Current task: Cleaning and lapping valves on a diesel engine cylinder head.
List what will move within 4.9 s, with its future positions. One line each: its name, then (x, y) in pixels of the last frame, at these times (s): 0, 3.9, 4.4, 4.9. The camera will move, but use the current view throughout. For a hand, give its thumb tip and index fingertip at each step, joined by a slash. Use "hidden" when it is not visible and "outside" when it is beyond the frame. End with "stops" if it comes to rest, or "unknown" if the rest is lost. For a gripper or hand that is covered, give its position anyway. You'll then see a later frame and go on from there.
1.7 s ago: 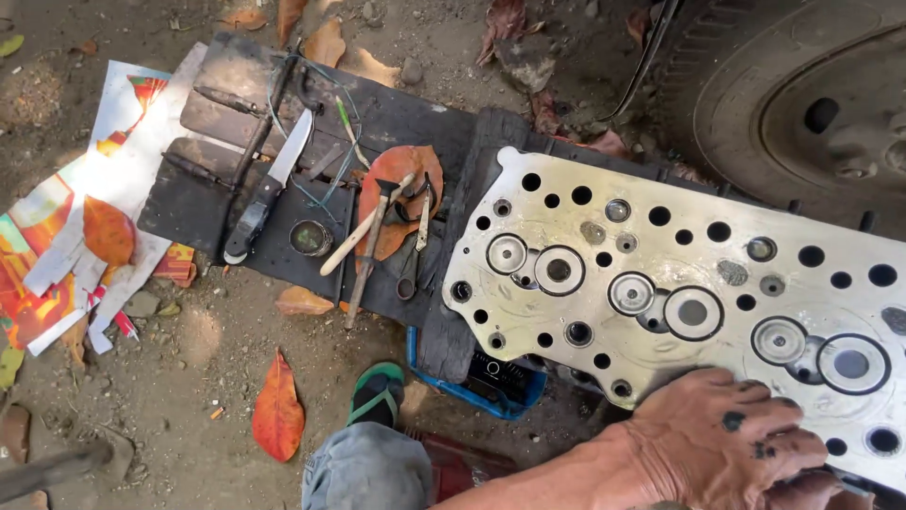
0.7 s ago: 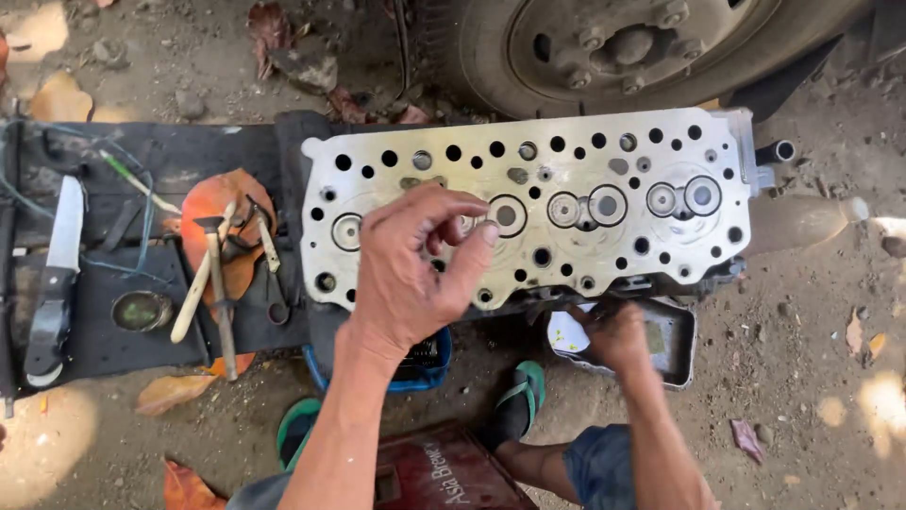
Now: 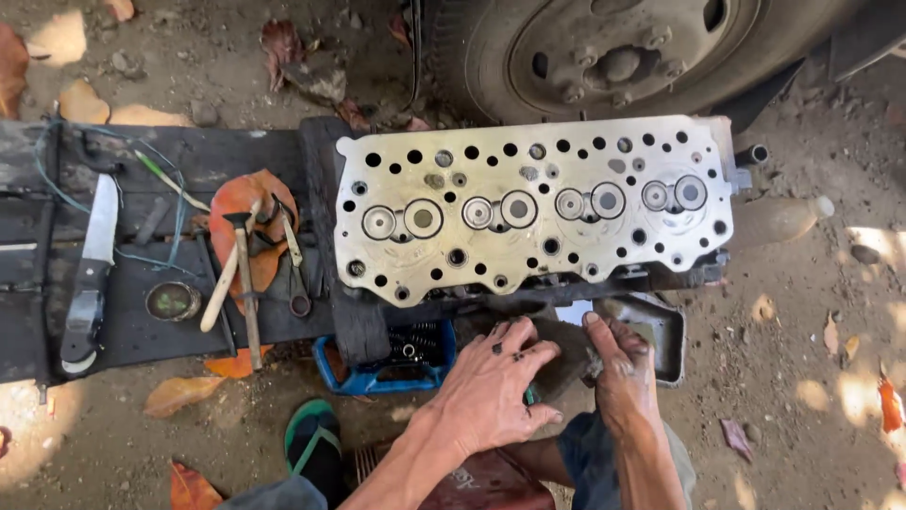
dirty brown rag: (563, 354) (590, 339) (524, 358) (506, 299)
left hand: (551, 417)/(549, 351) (555, 387)/(590, 317) (530, 334)/(537, 312) (519, 346)/(532, 270)

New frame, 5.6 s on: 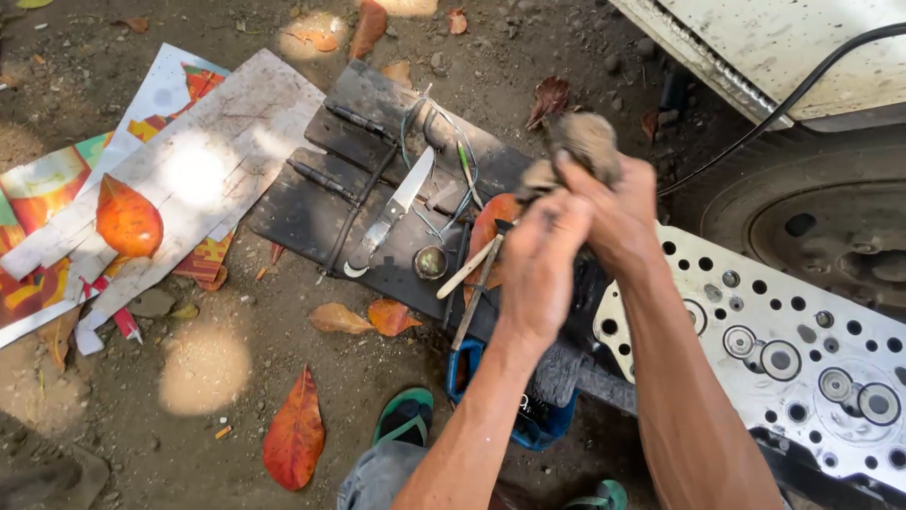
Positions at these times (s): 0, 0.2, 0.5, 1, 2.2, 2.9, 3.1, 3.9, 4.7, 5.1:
dirty brown rag: (573, 150) (541, 136) (542, 133) (509, 197) (543, 202) stops
dark wooden lapping stick: (477, 290) (477, 290) (477, 290) (477, 290) (566, 232) (601, 332) (599, 348) (618, 373) (605, 383) (673, 365)
black rubber suction cup: (504, 227) (504, 227) (504, 227) hidden hidden (719, 362) (718, 380) (720, 401) (687, 417) (678, 331)
left hand: (584, 202)/(588, 188) (418, 156)/(430, 145) (360, 172)/(380, 154) (400, 162)/(415, 148) (541, 211)/(544, 197) (710, 367)/(725, 338) (709, 389)/(730, 356) (716, 403)/(722, 384) (685, 422)/(686, 417) (718, 370)/(719, 360)
right hand: (559, 152)/(561, 147) (537, 115)/(536, 130) (512, 141)/(536, 156) (512, 206)/(521, 193) (603, 215)/(613, 210) (704, 386)/(721, 375) (703, 409)/(719, 395) (734, 403)/(725, 379) (710, 421)/(698, 410) (684, 430)/(671, 372)

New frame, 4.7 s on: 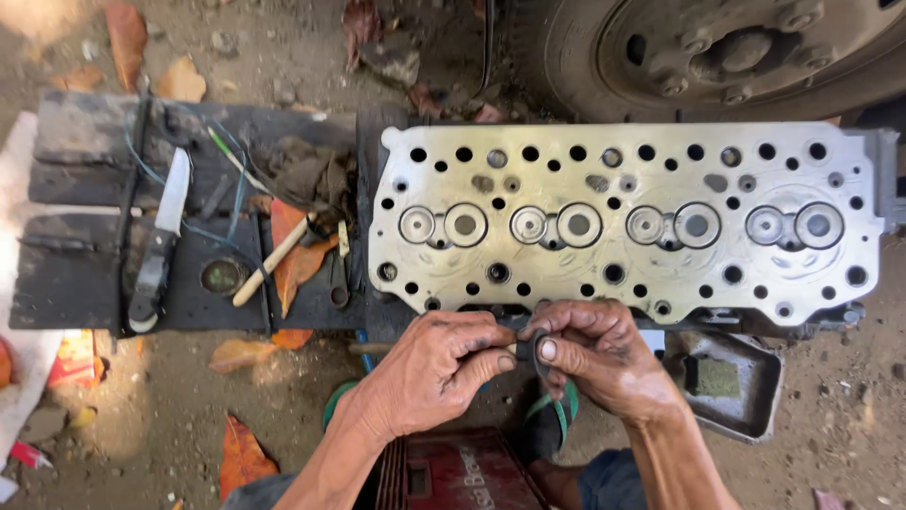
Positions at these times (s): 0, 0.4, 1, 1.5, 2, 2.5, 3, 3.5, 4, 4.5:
dark wooden lapping stick: (436, 347) (446, 319) (493, 219) (407, 163) (384, 166) (387, 187) (396, 184) (384, 196) (347, 183) (331, 161)
black rubber suction cup: (529, 348) (435, 277) (403, 195) (409, 222) (405, 216) hidden hidden hidden (367, 215) hidden
left hand: (507, 364)/(509, 357) (463, 316)/(469, 300) (426, 217)/(439, 177) (406, 222)/(400, 194) (409, 219)/(403, 195) (421, 222)/(416, 199) (424, 222)/(415, 200) (430, 228)/(424, 212) (385, 224)/(396, 178) (391, 209)/(389, 163)
right hand: (543, 348)/(531, 339) (511, 374)/(489, 309) (525, 245)/(527, 210) (462, 196)/(460, 150) (364, 189)/(361, 78) (344, 76)/(370, 166) (364, 71)/(395, 153) (399, 83)/(411, 155) (368, 180)/(396, 142) (368, 163)/(392, 146)

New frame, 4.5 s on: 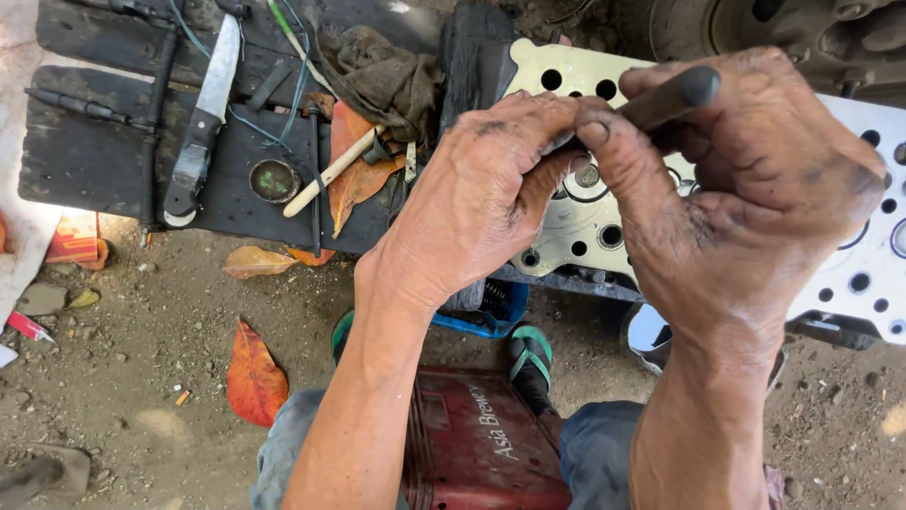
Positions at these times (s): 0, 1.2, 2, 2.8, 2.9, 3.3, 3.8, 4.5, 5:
dark wooden lapping stick: (637, 113) (613, 123) (691, 103) (561, 74) (547, 71) (595, 107) (585, 115) (614, 166) (557, 143)
left hand: (571, 170)/(606, 112) (534, 31)/outside (647, 51)/outside (551, 84)/(564, 111) (512, 82)/(516, 56) (576, 33)/outside (542, 5)/outside (581, 50)/outside (644, 123)/outside
right hand: (576, 107)/(632, 93) (722, 75)/outside (642, 76)/(665, 102) unknown

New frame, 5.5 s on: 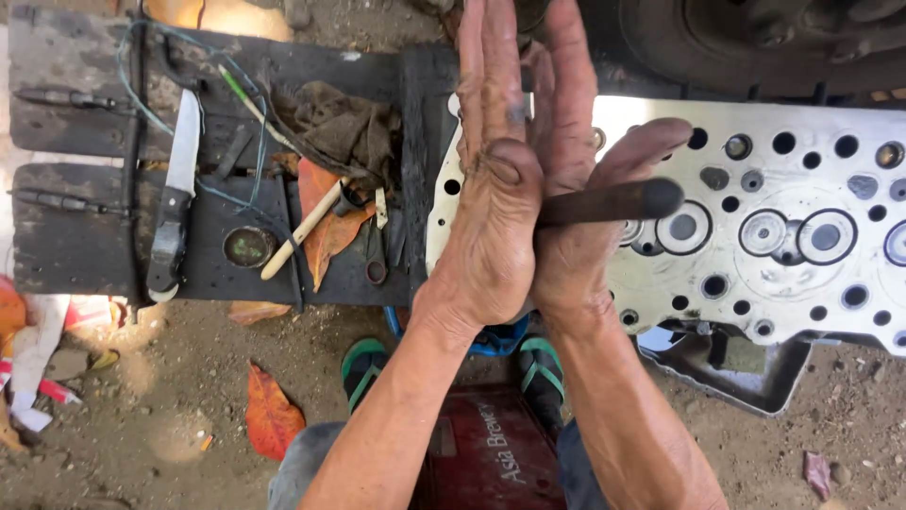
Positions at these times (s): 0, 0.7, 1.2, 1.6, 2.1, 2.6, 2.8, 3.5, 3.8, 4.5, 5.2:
dark wooden lapping stick: (597, 204) (514, 244) (472, 252) (463, 240) (476, 180) (495, 159) (512, 175) (535, 339) (543, 393) (533, 397) (547, 380)
red plastic beer crate: (488, 453) (444, 435) (449, 439) (453, 442) stops
left hand: (484, 124)/(433, 29) (465, 408)/(470, 382) unknown
right hand: (587, 136)/(561, 30) (515, 298)/(486, 260) (491, 212)/(451, 203) (509, 151)/(478, 8) (568, 39)/outside outside (577, 27)/outside (500, 201)/(488, 77) (636, 386)/(555, 358) (573, 384)/(532, 389) (573, 382)/(548, 369)

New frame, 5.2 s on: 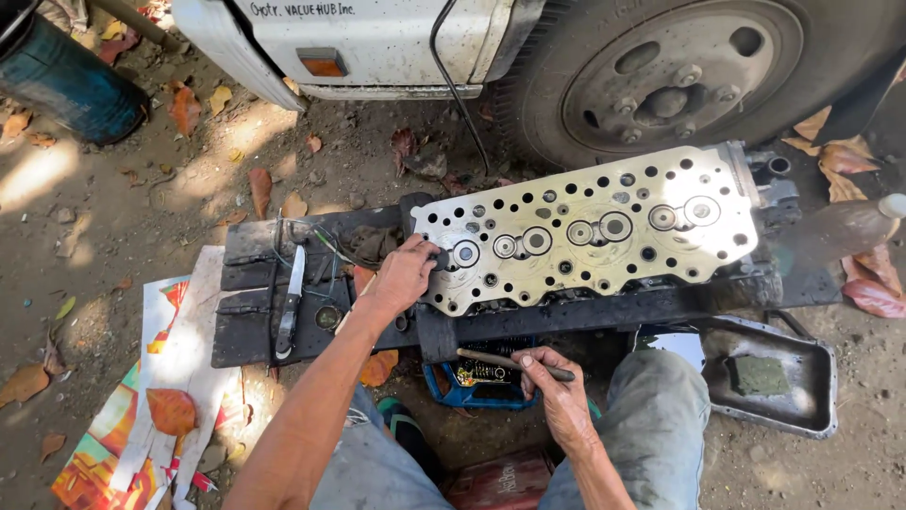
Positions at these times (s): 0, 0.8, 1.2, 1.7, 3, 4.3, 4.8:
dark wooden lapping stick: (512, 364) (527, 330) (496, 264) (452, 227) (426, 231) (424, 227) (413, 236)
black rubber suction cup: (440, 259) (446, 254) (447, 256) (454, 250) (465, 255) (452, 254) (460, 254)
left hand: (428, 263)/(436, 253) (437, 265)/(444, 251) (453, 259)/(441, 251) (460, 253)/(454, 248) (470, 262)/(468, 250) (461, 264)/(451, 244) (462, 257)/(460, 255)
right hand: (526, 359)/(514, 360) (526, 342)/(523, 323) (498, 261)/(497, 252) (447, 222)/(451, 222) (419, 228)/(429, 217) (427, 215)/(432, 207) (424, 231)/(422, 222)

